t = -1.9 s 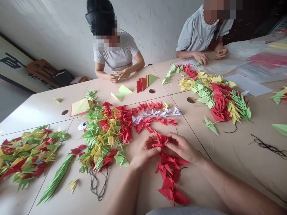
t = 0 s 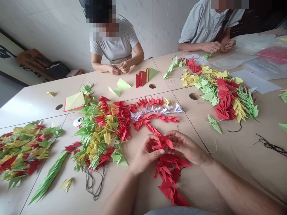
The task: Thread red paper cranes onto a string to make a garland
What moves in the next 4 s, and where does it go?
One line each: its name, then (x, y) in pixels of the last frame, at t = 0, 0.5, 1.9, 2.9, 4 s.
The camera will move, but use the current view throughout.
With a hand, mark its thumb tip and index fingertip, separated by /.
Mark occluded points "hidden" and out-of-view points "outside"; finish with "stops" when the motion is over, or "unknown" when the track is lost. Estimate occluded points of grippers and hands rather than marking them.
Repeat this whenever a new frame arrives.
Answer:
red paper crane garland: (169, 169) (168, 169) (167, 171) (167, 167) (154, 164)
red paper crane: (163, 143) (164, 143) (165, 142) (174, 134) (192, 124)
left hand: (165, 150)/(159, 142) (162, 151)/(163, 139) (160, 145)/(161, 145) (164, 157)/(166, 140) (148, 145)/(153, 133)
right hand: (169, 143)/(165, 139) (169, 142)/(168, 141) (169, 144)/(166, 145) (180, 133)/(175, 130) (194, 119)/(191, 120)

